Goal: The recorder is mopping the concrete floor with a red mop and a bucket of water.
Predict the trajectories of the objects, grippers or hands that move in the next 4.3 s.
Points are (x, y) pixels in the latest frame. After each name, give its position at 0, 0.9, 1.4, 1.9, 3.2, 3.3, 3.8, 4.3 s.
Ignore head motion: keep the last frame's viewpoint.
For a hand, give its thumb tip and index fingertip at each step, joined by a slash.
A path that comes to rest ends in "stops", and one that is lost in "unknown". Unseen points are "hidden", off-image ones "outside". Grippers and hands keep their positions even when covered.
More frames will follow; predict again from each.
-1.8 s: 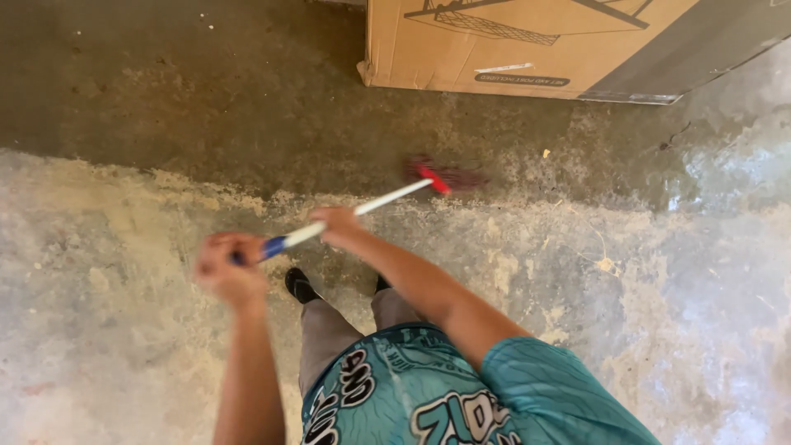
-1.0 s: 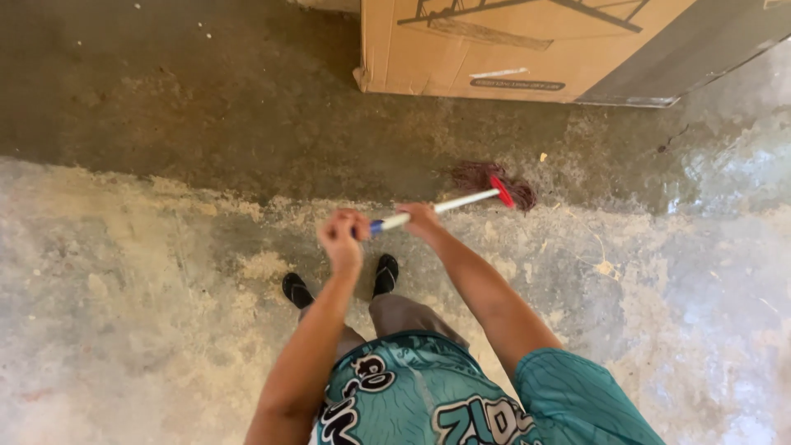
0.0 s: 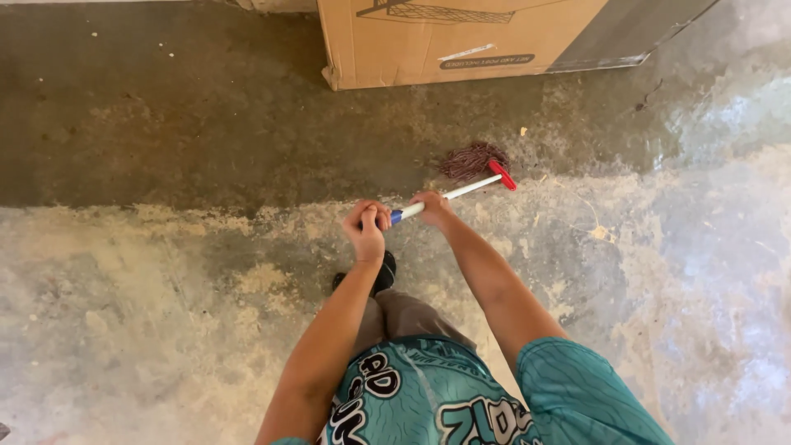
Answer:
red string mop with white handle: (452, 194) (359, 224) (394, 215) (399, 221) (460, 195) (429, 200) (345, 200) (412, 190)
left hand: (368, 208)/(378, 212) (213, 268)/(225, 266) (277, 256)/(282, 255) (264, 261)/(278, 260) (376, 227)/(386, 229) (336, 241)/(347, 240) (226, 258)/(240, 256) (330, 228)/(337, 227)
right hand: (415, 210)/(407, 205) (315, 251)/(306, 244) (355, 242)/(341, 236) (351, 250)/(343, 245) (420, 216)/(413, 209) (390, 223)/(380, 217) (303, 234)/(295, 229) (378, 212)/(367, 203)

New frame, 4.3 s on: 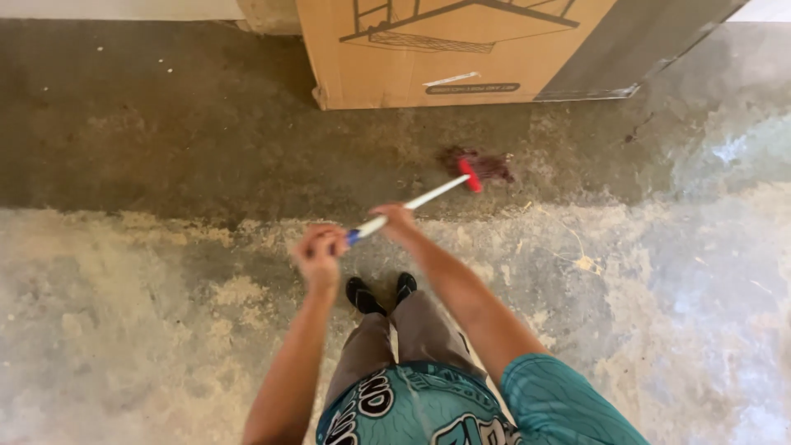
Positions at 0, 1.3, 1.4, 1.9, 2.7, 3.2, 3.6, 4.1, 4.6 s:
red string mop with white handle: (418, 201) (398, 218) (418, 214) (469, 215) (514, 226) (362, 242) (465, 220) (460, 216) (517, 209)
left hand: (331, 232)/(339, 231) (271, 276)/(285, 277) (296, 258)/(310, 258) (382, 229)/(391, 230) (435, 238)/(444, 241) (225, 333)/(229, 326) (363, 254)/(371, 255) (364, 264)/(367, 259) (430, 228)/(439, 226)
right hand: (382, 221)/(372, 212) (349, 250)/(341, 247) (367, 245)/(359, 241) (415, 235)/(408, 231) (472, 235)/(463, 228) (316, 274)/(303, 264) (412, 242)/(402, 230) (412, 244)/(396, 236) (458, 231)/(451, 222)

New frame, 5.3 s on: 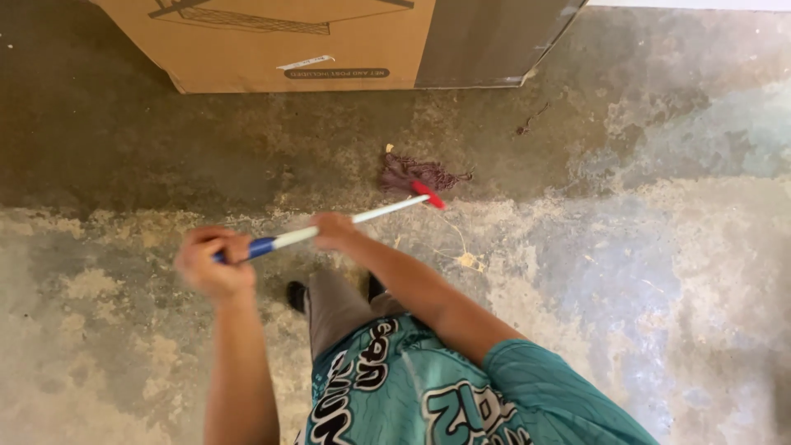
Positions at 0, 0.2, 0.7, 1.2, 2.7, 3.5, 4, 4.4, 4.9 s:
red string mop with white handle: (365, 216) (440, 214) (341, 217) (376, 217) (410, 195) (490, 186) (393, 210) (533, 199) (415, 210)
left hand: (218, 244)/(228, 242) (344, 228)/(350, 226) (210, 257)/(219, 256) (234, 249)/(246, 248) (304, 232)/(312, 231) (422, 201)/(428, 204) (258, 273)/(281, 274) (462, 207)/(472, 216) (305, 255)/(321, 263)
right hand: (319, 242)/(313, 236) (404, 229)/(400, 221) (298, 238)/(290, 225) (334, 234)/(324, 219) (364, 221)/(353, 205) (450, 200)/(447, 188) (338, 246)/(330, 234) (485, 215)/(479, 200) (368, 241)/(353, 223)

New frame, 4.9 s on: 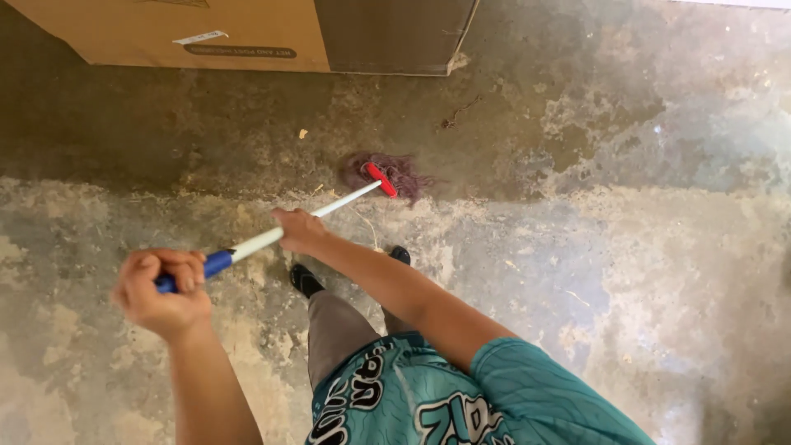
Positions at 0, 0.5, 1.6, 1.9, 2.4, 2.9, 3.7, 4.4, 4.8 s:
red string mop with white handle: (324, 211) (479, 204) (455, 195) (368, 195) (528, 203) (436, 217) (530, 225) (496, 196) (520, 204)
left hand: (151, 260)/(173, 269) (386, 212)/(396, 218) (368, 213)/(376, 220) (204, 228)/(217, 232) (439, 204)/(448, 211) (307, 263)/(312, 262) (467, 235)/(476, 239) (432, 238)/(440, 245) (448, 223)/(455, 236)
right hand: (285, 240)/(272, 220) (440, 217)/(434, 202) (425, 208)/(423, 193) (316, 218)/(318, 191) (480, 210)/(480, 195) (380, 242)/(369, 225) (480, 227)/(481, 216) (435, 218)/(427, 210) (466, 219)/(467, 200)

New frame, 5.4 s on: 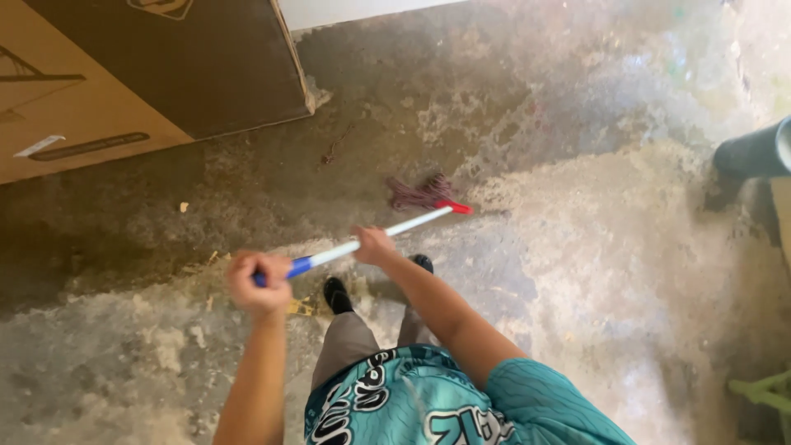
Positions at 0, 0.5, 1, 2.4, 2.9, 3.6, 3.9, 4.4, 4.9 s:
red string mop with white handle: (395, 230) (410, 218) (433, 194) (456, 208) (453, 191) (514, 218) (417, 216) (503, 194) (421, 226)
left hand: (248, 258)/(260, 267) (278, 276)/(285, 282) (298, 242)/(312, 247) (360, 260)/(369, 261) (369, 241)/(373, 247) (419, 230)/(423, 240) (286, 290)/(290, 301) (395, 219)/(403, 233) (284, 293)/(295, 312)
right hand: (354, 249)/(351, 226) (380, 243)/(372, 225) (396, 217)/(390, 205) (416, 232)/(411, 219) (412, 222)/(406, 211) (471, 235)/(463, 220) (374, 254)/(360, 232) (451, 216)/(444, 196) (379, 258)/(367, 236)

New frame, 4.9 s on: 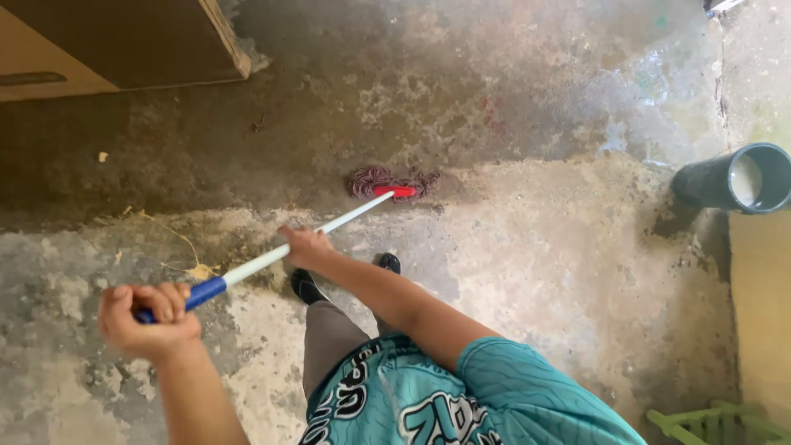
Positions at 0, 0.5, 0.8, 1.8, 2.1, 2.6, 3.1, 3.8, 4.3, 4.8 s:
red string mop with white handle: (331, 226) (449, 214) (326, 196) (346, 199) (448, 205) (378, 191) (470, 204) (410, 196) (515, 203) (518, 185)
left hand: (133, 283)/(143, 305) (335, 219)/(339, 234) (130, 245)/(139, 261) (182, 241)/(187, 259) (343, 215)/(342, 230) (240, 239)/(252, 252) (382, 195)/(379, 210) (98, 173)/(151, 188) (242, 133)/(261, 167) (312, 120)/(316, 156)
right hand: (292, 253)/(284, 228) (417, 223)/(409, 207) (295, 220)/(286, 197) (317, 220)/(312, 212) (412, 221)/(409, 212) (336, 220)/(328, 208) (428, 207)/(425, 200) (414, 198)/(412, 172) (451, 197)/(452, 186) (444, 175)/(442, 171)

